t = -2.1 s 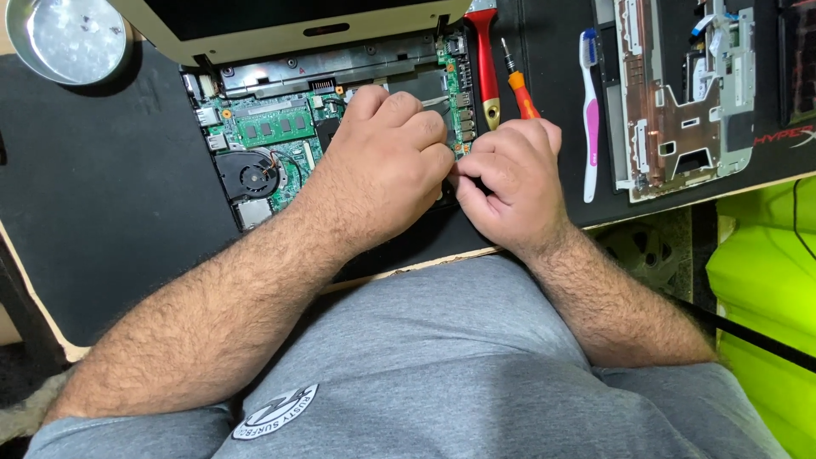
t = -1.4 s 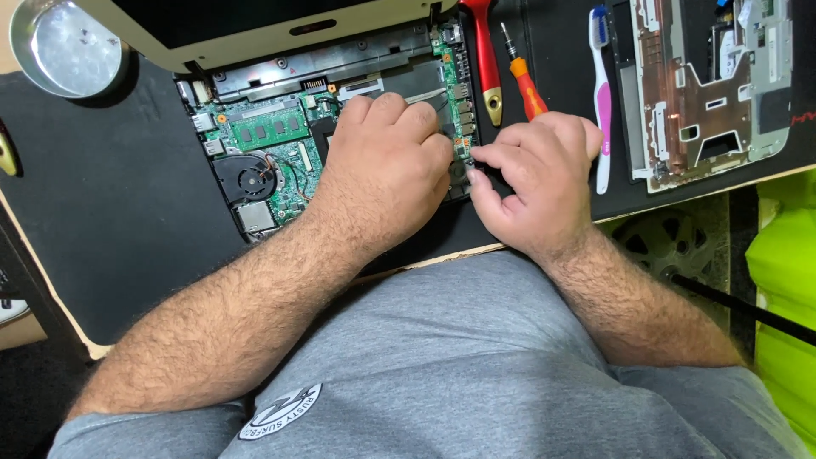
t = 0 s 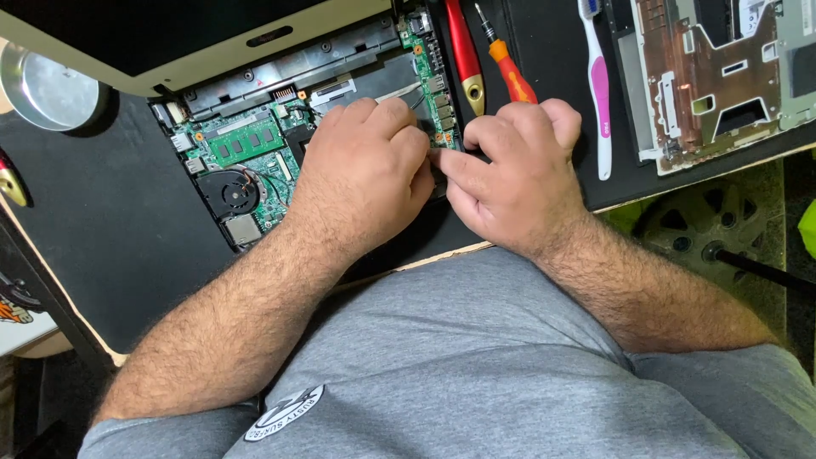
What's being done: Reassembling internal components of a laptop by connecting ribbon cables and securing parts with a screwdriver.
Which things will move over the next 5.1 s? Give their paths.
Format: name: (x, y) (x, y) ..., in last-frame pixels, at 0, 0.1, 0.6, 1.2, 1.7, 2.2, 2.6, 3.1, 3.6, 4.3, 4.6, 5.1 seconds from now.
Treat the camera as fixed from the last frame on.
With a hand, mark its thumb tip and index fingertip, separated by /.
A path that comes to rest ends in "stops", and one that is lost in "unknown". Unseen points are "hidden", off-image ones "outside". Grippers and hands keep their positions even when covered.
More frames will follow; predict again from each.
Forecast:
left hand: (420, 157)/(401, 160) (418, 158)/(402, 160) (419, 152)/(404, 157) (416, 153)/(407, 156) (418, 153)/(409, 156) (419, 156)/(407, 155) (416, 157)/(402, 160) (417, 158)/(411, 160) (419, 151)/(410, 154) (420, 146)/(410, 160) (406, 173)/(408, 137) (376, 180)/(364, 162)
right hand: (463, 158)/(448, 164) (465, 157)/(449, 164) (451, 157)/(442, 166) (454, 157)/(445, 166) (445, 160)/(445, 163) (444, 165)/(445, 158) (444, 167)/(445, 155) (445, 168)/(446, 156) (444, 169)/(447, 154) (446, 170)/(448, 156) (440, 170)/(442, 156) (438, 147)/(424, 164)

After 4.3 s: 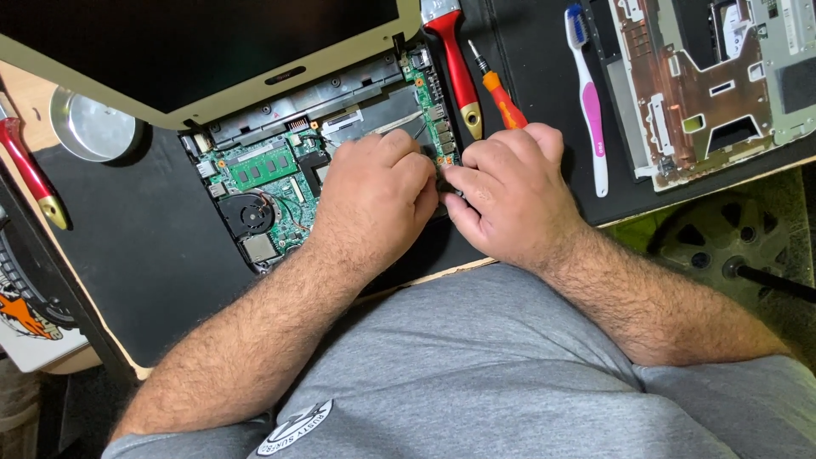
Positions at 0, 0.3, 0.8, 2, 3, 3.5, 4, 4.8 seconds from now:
orange and red screwdriver: (496, 89) (496, 89) (496, 89) (496, 89) (496, 89) (496, 89) (409, 239) (406, 229)
short white ribbon cable: hidden hidden (388, 169) (383, 187) (388, 189) stops
left hand: (424, 169)/(415, 182) (411, 194)/(412, 162) (383, 201)/(372, 185) (365, 217)/(344, 188) (372, 195)/(359, 189) (362, 214)/(346, 182) (355, 212)/(350, 185) (350, 206)/(349, 193)
right hand: (449, 190)/(451, 177) (443, 191)/(445, 178) (440, 169)/(428, 185) (394, 180)/(398, 187) (401, 197)/(401, 196) (510, 153)/(515, 90) (413, 252)/(411, 238) (403, 246)/(418, 248)

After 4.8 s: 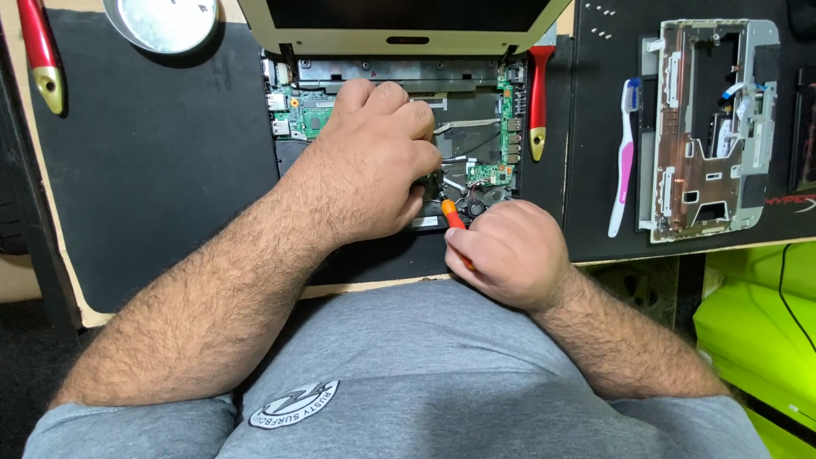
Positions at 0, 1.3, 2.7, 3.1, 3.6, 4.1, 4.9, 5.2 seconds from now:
orange and red screwdriver: (454, 221) (454, 219) (581, 134) stops
short white ribbon cable: (454, 185) hidden (428, 170) (428, 163) (432, 167) (429, 170) (435, 173) (436, 171)
left hand: (411, 184)/(413, 172) (416, 169)/(424, 173) (405, 164)/(400, 166) (396, 155)/(398, 168) (398, 155)/(399, 170) (389, 157)/(396, 175) (433, 165)/(414, 174) (428, 169)/(417, 168)
right hand: (447, 237)/(461, 242) (449, 237)/(454, 240) (433, 179)/(437, 167) (436, 167)/(436, 175) (444, 171)/(441, 169) (440, 168)/(437, 175) stops

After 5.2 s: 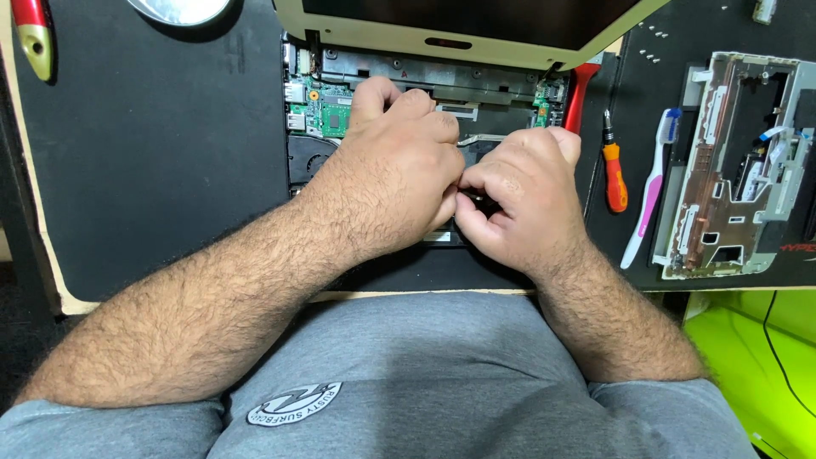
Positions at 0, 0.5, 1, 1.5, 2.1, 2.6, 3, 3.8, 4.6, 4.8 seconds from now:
left hand: (450, 184)/(438, 181) (451, 183)/(438, 182) (443, 177)/(430, 177) (421, 173)/(416, 181) (415, 170)/(416, 182) (416, 173)/(416, 183) (416, 174)/(414, 185) (422, 175)/(417, 183) (411, 170)/(413, 185) (410, 171)/(413, 184)

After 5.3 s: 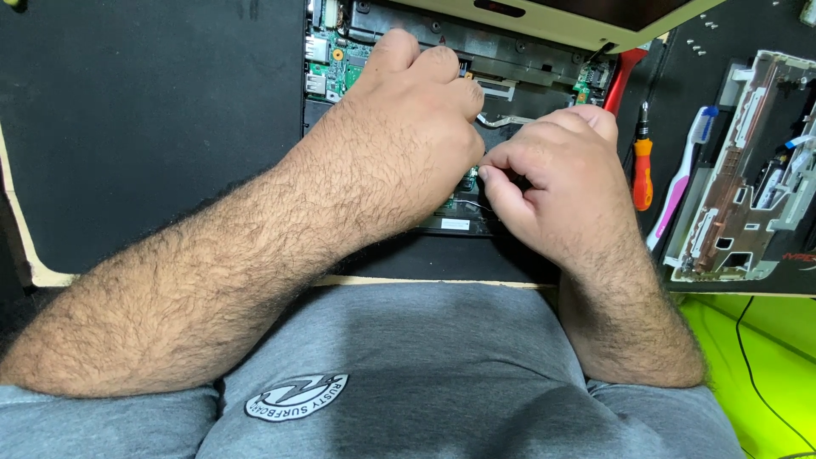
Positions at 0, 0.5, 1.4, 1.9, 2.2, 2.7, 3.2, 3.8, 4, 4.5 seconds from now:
short white ribbon cable: (477, 171) (475, 171) (476, 171) (477, 178) (475, 175) (475, 174) (509, 187) (524, 197) stops
left hand: (443, 153)/(444, 163) (441, 153)/(440, 167) (432, 153)/(437, 173) (426, 155)/(435, 174) (424, 147)/(436, 177) (428, 150)/(434, 174) (461, 162)/(454, 166) (522, 191)/(497, 182) (512, 182)/(494, 184) (510, 184)/(495, 180)
right hand: (489, 169)/(491, 179) (487, 174)/(485, 178) (483, 171)/(486, 182) (484, 177)/(489, 187) (485, 172)/(485, 184) (481, 173)/(485, 183) (564, 197)/(556, 194) (529, 188)/(526, 195) (530, 188)/(523, 202) (535, 185)/(531, 197)

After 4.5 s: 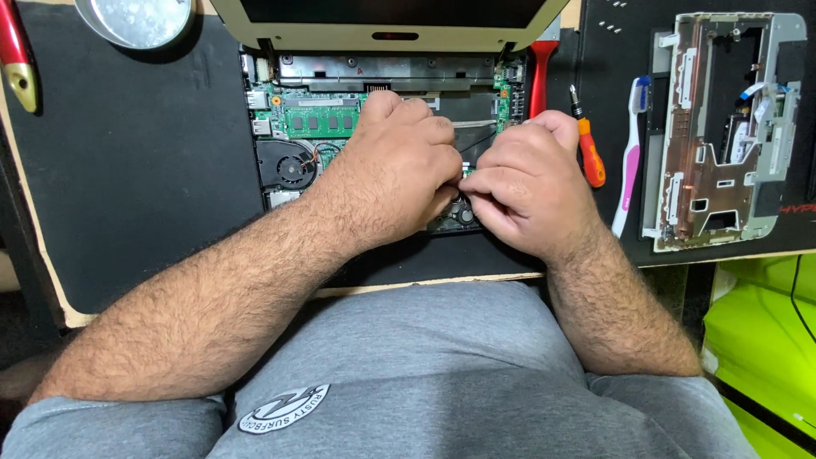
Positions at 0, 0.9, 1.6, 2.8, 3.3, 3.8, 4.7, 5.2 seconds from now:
orange and red screwdriver: (587, 136) (587, 136) (587, 136) (587, 136) (587, 136) (587, 136) (587, 136) (548, 177)
right hand: (468, 178)/(465, 189) (461, 186)/(468, 182) (464, 180)/(468, 187) (470, 172)/(471, 181) (463, 172)/(466, 179) (471, 186)/(471, 191) (564, 182)/(598, 116) (541, 190)/(568, 183)

